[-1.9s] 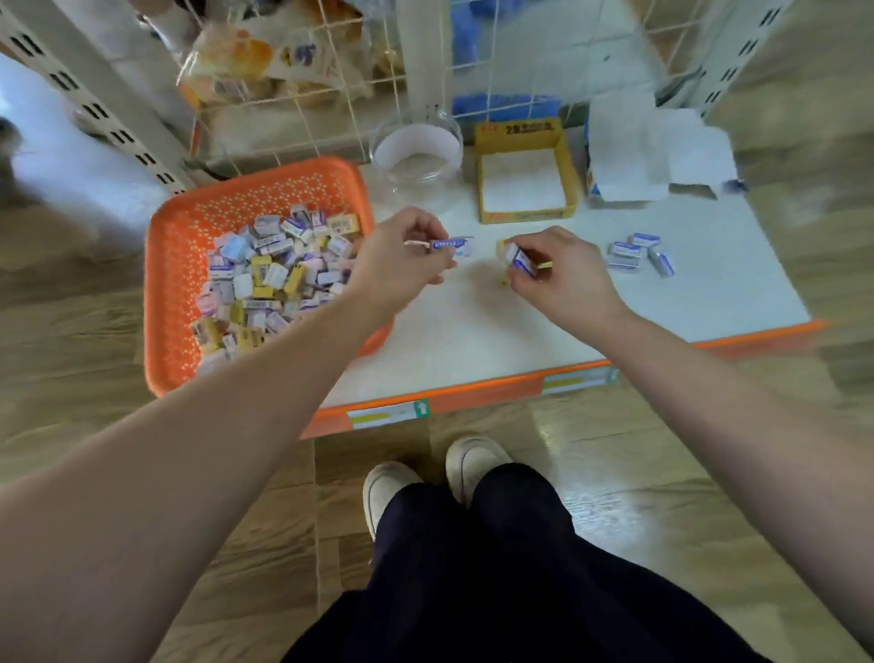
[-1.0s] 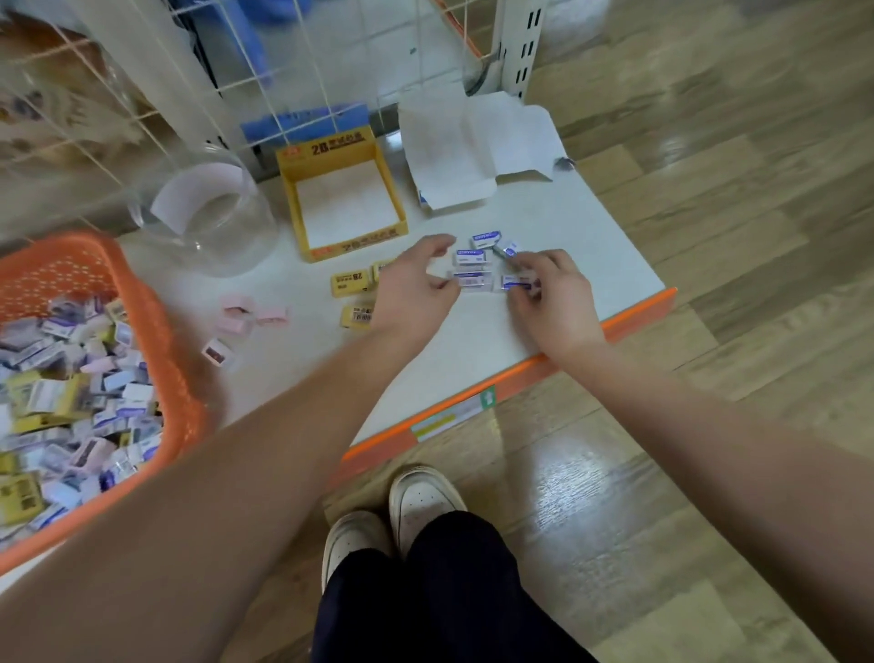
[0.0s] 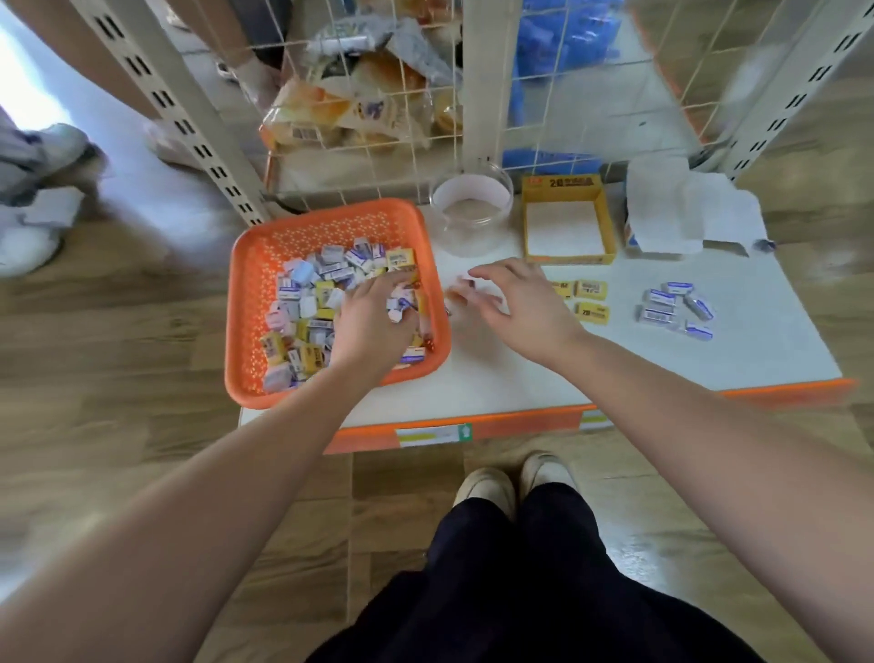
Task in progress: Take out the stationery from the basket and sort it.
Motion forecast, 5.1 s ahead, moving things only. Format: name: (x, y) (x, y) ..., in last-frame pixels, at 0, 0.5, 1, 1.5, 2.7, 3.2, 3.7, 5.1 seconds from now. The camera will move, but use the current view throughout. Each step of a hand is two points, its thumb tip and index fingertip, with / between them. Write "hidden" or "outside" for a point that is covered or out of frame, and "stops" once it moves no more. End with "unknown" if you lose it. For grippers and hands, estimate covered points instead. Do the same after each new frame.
white eraser with blue stripe: hidden hidden hidden (390, 301) (384, 294) (389, 300) (420, 271) (698, 282)
white eraser with blue stripe: hidden hidden hidden hidden (365, 360) (378, 355) (383, 328) (680, 280)
left hand: (408, 308)/(405, 271) (368, 339)/(364, 308) (374, 343)/(390, 335) (362, 336)/(373, 315) (374, 366)/(377, 342) (386, 362)/(390, 337) (398, 342)/(391, 324) (658, 280)/(671, 252)
right hand: (472, 294)/(469, 270) (390, 332)/(374, 310) (407, 340)/(396, 337) (397, 307)/(381, 288) (394, 301)/(379, 280) (397, 304)/(381, 285) (423, 275)/(409, 259) (705, 288)/(696, 263)

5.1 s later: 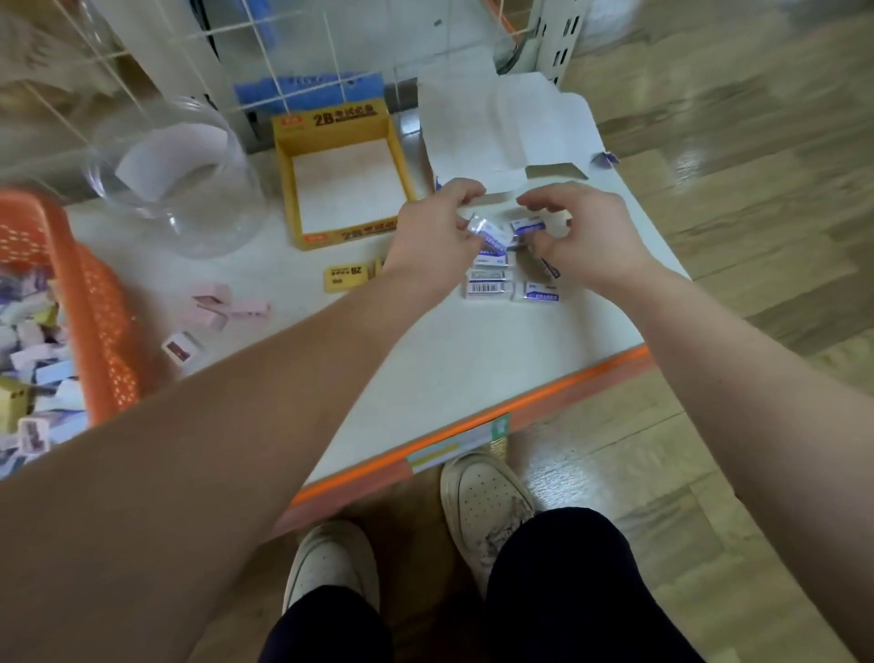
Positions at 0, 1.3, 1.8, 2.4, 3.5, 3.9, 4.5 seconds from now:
small pink eraser: hidden hidden (31, 433) (120, 255) hidden hidden hidden
light blue eraser: hidden (45, 440) (41, 436) (207, 220) hidden hidden (206, 348)
left hand: (475, 236)/(484, 193) (24, 428)/(38, 386) (42, 435)/(43, 416) (109, 268)/(120, 230) outside (9, 484)/(21, 453) (30, 495)/(24, 467)
right hand: (537, 233)/(521, 201) (1, 404)/outside (51, 430)/(71, 408) (230, 240)/(212, 203) outside (33, 426)/(17, 395) (23, 420)/outside

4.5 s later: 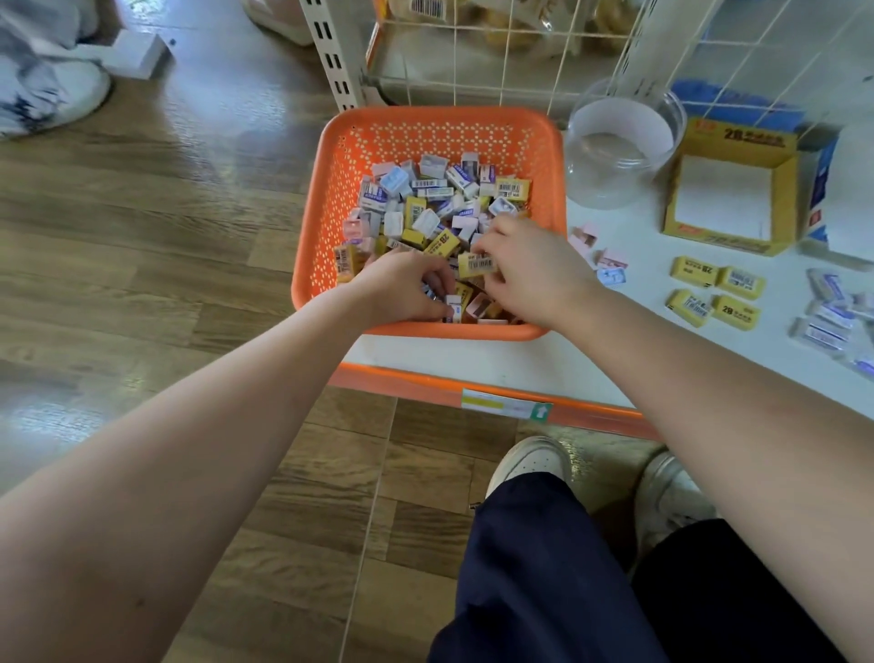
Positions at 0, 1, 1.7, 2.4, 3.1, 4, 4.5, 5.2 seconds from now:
yellow 2B eraser: (475, 264) (488, 233) (513, 215) (747, 320) (724, 335) stops
yellow 2B eraser: (442, 245) (448, 241) (464, 195) (694, 309) (687, 333) stops
white eraser with blue stripe: hidden hidden hidden hidden hidden hidden (448, 273) (481, 221)
white eraser with blue stripe: hidden hidden hidden hidden hidden (482, 241) (473, 261) (560, 199)
left hand: (450, 310)/(453, 291) (446, 264)/(442, 261) (472, 207)/(462, 183) (683, 322)/(695, 293) (680, 295)/(699, 260) (444, 267)/(443, 232) (454, 278)/(448, 256) (495, 217)/(491, 198)
right hand: (488, 264)/(471, 236) (496, 243)/(489, 210) (521, 229)/(515, 194) (760, 339)/(752, 308) (781, 323)/(774, 274) (497, 243)/(484, 222) (479, 260)/(489, 242) (576, 209)/(573, 189)

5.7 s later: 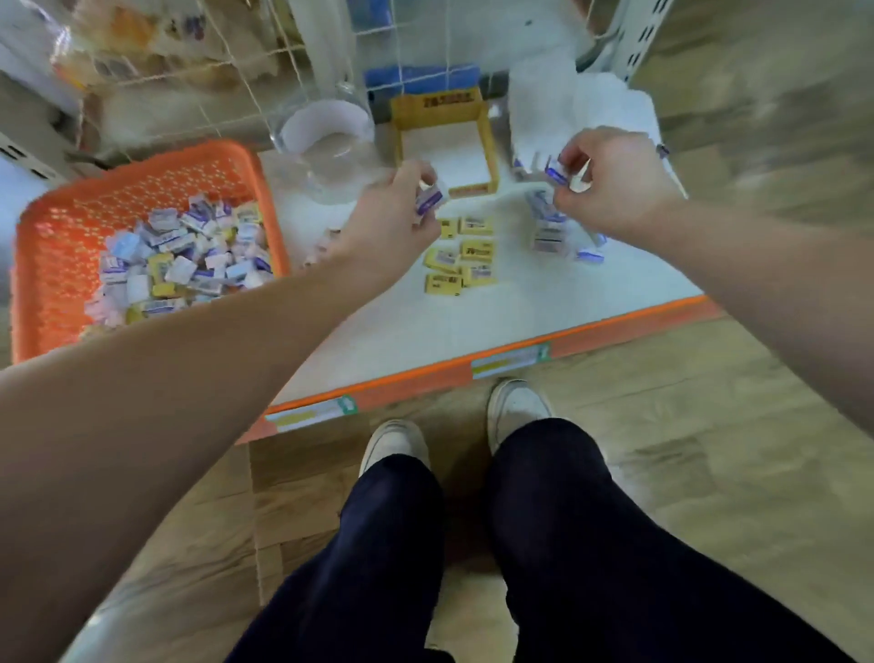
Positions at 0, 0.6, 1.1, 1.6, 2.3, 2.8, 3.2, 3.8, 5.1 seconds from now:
white eraser with blue stripe: (430, 200) (552, 215) hidden hidden hidden hidden hidden hidden hidden
white eraser with blue stripe: (552, 170) (580, 221) hidden hidden hidden hidden hidden hidden hidden
light blue eraser: hidden hidden hidden hidden hidden (239, 270) (221, 270) (194, 268) (343, 257)
pale pink eraser: hidden hidden hidden hidden (243, 286) (241, 286) (238, 281) (230, 295) (348, 228)
left hand: (431, 214)/(429, 184) (542, 219)/(550, 193) (410, 225)/(432, 200) (236, 278)/(253, 237) (197, 291)/(190, 258) (221, 276)/(226, 250) (205, 278)/(196, 273) (185, 278)/(170, 273) (316, 228)/(324, 209)
right hand: (556, 190)/(561, 166) (583, 226)/(592, 215) (541, 213)/(532, 196) (309, 214)/(307, 188) (231, 281)/(224, 262) (232, 279)/(241, 263) (224, 294)/(220, 271) (222, 302)/(206, 271) (373, 229)/(351, 204)

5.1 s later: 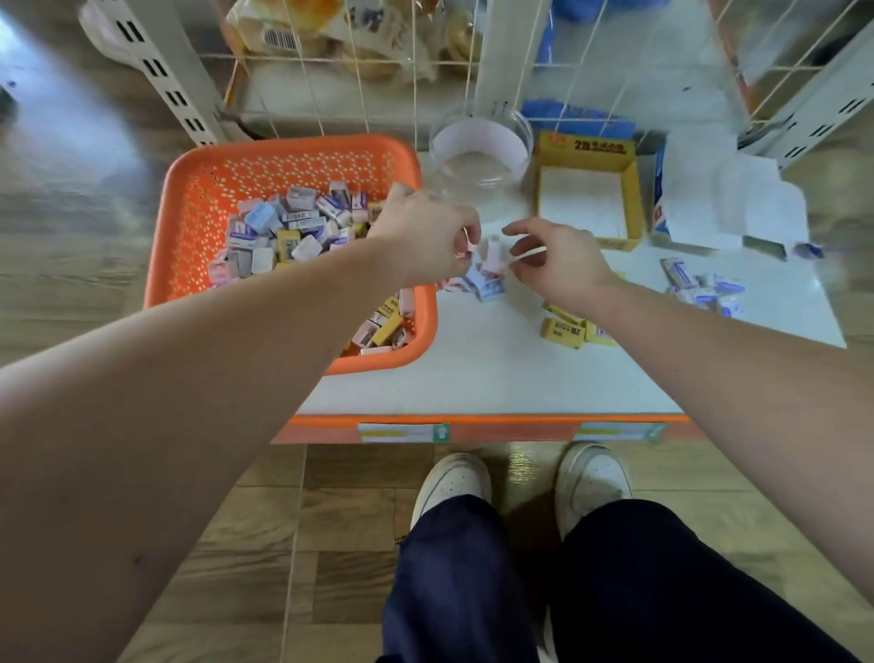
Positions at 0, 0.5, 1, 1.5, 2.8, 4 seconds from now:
pale blue-white eraser: hidden hidden hidden hidden (313, 231) (468, 265)
small pink eraser: hidden hidden hidden hidden (340, 268) (491, 254)
left hand: (470, 248)/(479, 231) (295, 249)/(305, 227) (298, 280)/(301, 255) (323, 308)/(319, 274) (315, 234)/(299, 215) (478, 274)/(480, 234)
right hand: (521, 262)/(503, 232) (429, 218)/(409, 214) (364, 287)/(318, 242) (369, 283)/(339, 251) (349, 271)/(343, 253) (545, 259)/(529, 232)

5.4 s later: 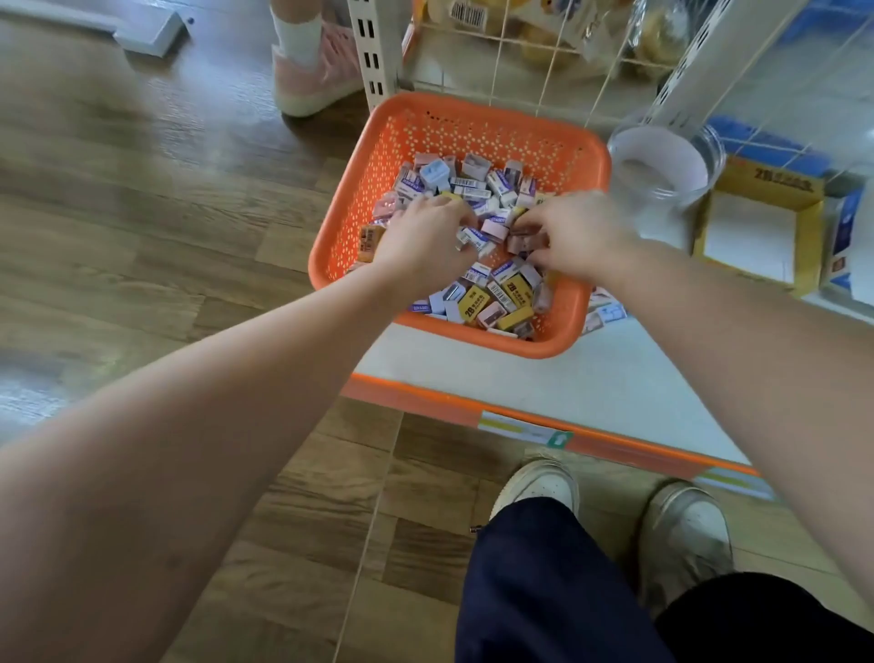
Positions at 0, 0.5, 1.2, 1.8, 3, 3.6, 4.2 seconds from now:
small pink eraser: (494, 230) (496, 231) (486, 229) (469, 206) (624, 277) (625, 292) hidden
small pale eraser with barcode: (523, 243) (520, 244) (521, 243) (525, 228) (675, 257) (649, 282) hidden
left hand: (469, 241)/(470, 217) (488, 242)/(484, 212) (480, 229)/(473, 207) (467, 216)/(457, 182) (620, 288)/(639, 260) (629, 294)/(637, 262) (508, 235)/(508, 216)
right hand: (526, 246)/(511, 218) (532, 237)/(526, 221) (520, 244)/(518, 222) (531, 227)/(535, 198) (668, 277)/(665, 240) (678, 294)/(654, 258) (583, 227)/(562, 208)

